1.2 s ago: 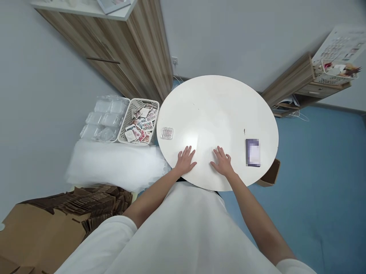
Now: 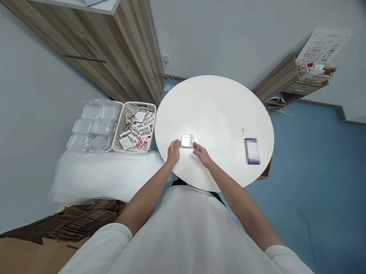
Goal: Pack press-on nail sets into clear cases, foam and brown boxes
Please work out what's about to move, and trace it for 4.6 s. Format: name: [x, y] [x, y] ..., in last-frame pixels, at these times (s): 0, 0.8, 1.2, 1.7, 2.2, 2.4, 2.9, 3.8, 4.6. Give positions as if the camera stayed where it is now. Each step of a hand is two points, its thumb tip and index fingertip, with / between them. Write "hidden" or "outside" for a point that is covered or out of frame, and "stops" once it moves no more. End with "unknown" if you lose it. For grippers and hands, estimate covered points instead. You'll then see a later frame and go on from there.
clear plastic case of press-on nails: [187, 141] [217, 159] [217, 159] [217, 159] [217, 159] [217, 159] [215, 159] hidden hidden
left hand: [179, 143]/[179, 140] [210, 161]/[209, 158] [209, 166]/[207, 160] [208, 185]/[208, 172] [204, 166]/[203, 170] [204, 161]/[202, 165] [202, 158]/[202, 153] [211, 170]/[214, 160] [213, 167]/[211, 168]
right hand: [194, 152]/[193, 142] [226, 171]/[221, 161] [222, 179]/[221, 169] [221, 176]/[219, 177] [232, 176]/[231, 166] [233, 162]/[232, 166] [231, 161]/[228, 155] [220, 169]/[217, 162] [222, 166]/[219, 166]

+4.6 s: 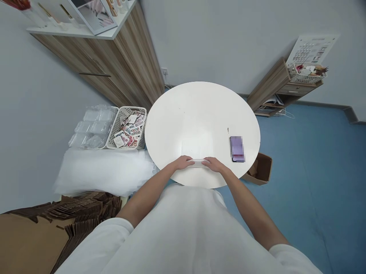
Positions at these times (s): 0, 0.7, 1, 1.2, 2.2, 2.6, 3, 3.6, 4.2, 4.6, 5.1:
left hand: [194, 163]/[193, 165] [182, 162]/[181, 164] [181, 162]/[180, 160] [190, 165]/[191, 154] [189, 165]/[188, 162] [183, 160]/[180, 162] [182, 160]/[182, 152] [193, 173]/[195, 168] [184, 160]/[180, 164] [183, 160]/[179, 163] [191, 166]/[191, 153]
right hand: [203, 163]/[202, 164] [210, 157]/[210, 158] [212, 156]/[214, 152] [204, 164]/[205, 155] [204, 161]/[203, 160] [210, 159]/[209, 156] [208, 159]/[211, 150] [201, 175]/[200, 170] [206, 158]/[206, 160] [208, 156]/[208, 156] [200, 167]/[199, 160]

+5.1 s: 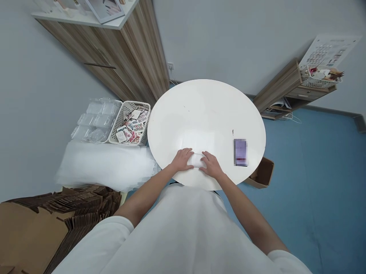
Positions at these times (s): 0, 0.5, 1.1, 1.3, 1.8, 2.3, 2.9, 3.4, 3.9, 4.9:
left hand: [193, 166]/[194, 154] [193, 170]/[196, 159] [189, 156]/[187, 156] [184, 153]/[180, 156] [184, 151]/[181, 149] [198, 169]/[202, 158] [199, 171]/[203, 159] [203, 172]/[206, 162] [201, 174]/[205, 166] [186, 162]/[184, 160]
right hand: [201, 168]/[201, 161] [202, 171]/[200, 163] [203, 154]/[204, 152] [207, 151]/[207, 149] [211, 154]/[214, 147] [207, 154]/[210, 149] [210, 156]/[210, 157] [207, 160]/[207, 157] [209, 161]/[208, 154] [201, 166]/[201, 154]

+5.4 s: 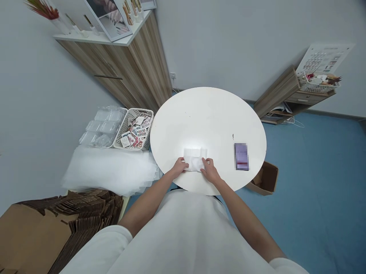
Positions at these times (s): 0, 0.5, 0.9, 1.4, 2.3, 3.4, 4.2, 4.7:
white foam wrapping sheet: [195, 160] [198, 158] [198, 157] [198, 158] [198, 158] [199, 159] [199, 158] [189, 155]
left hand: [190, 166]/[187, 161] [194, 162]/[190, 164] [199, 164]/[199, 167] [196, 169]/[200, 162] [198, 173]/[199, 163] [197, 162]/[197, 157] [196, 163]/[193, 162] [184, 162]/[183, 161]
right hand: [203, 170]/[202, 159] [201, 170]/[201, 159] [200, 169]/[200, 159] [201, 167]/[201, 160] [202, 170]/[196, 166] [204, 159]/[203, 151] [206, 167]/[205, 160] [194, 164]/[194, 156]

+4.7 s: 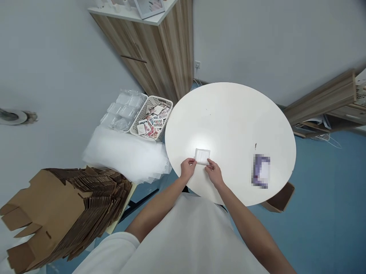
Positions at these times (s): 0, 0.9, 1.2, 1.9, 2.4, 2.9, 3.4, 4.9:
white foam wrapping sheet: [202, 156] [177, 126] stops
flat brown cardboard box blank: [41, 212] [41, 212] [41, 212] [41, 212] [41, 212] [41, 212] [56, 203] [47, 211]
left hand: [195, 162]/[195, 161] [174, 138]/[172, 129] [174, 138]/[172, 128] [176, 148]/[174, 139] [175, 179]/[175, 172] [108, 216]/[109, 201] [43, 242]/[48, 237] [46, 245]/[60, 240]
right hand: [206, 168]/[208, 159] [176, 134]/[180, 128] [176, 134]/[180, 128] [183, 147]/[187, 141] [188, 168]/[188, 165] [133, 192]/[135, 183] [76, 201]/[78, 191] [41, 231]/[55, 219]

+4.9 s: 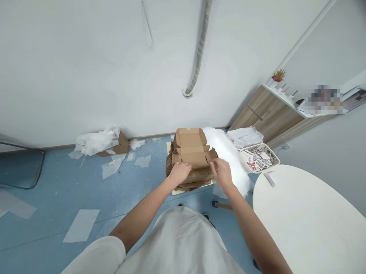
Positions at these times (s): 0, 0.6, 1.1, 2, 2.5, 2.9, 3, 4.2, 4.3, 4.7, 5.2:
flat brown cardboard box blank: [192, 151] [197, 147] [206, 156] [306, 235] [298, 243] [297, 243] [296, 242] [293, 240] stops
left hand: [192, 168]/[189, 172] [193, 166]/[193, 169] [210, 186]/[210, 181] [285, 226]/[285, 222] [281, 223]/[284, 221] [279, 220]/[279, 215] [282, 222]/[280, 210] [285, 246]/[304, 235] [285, 246]/[305, 235] [283, 245]/[302, 237] [280, 244]/[298, 231]
right hand: [211, 164]/[211, 163] [208, 172]/[208, 165] [235, 165]/[232, 159] outside outside outside outside [335, 272]/[329, 272] [335, 273]/[330, 273] [324, 267]/[335, 266] [293, 268]/[309, 251]

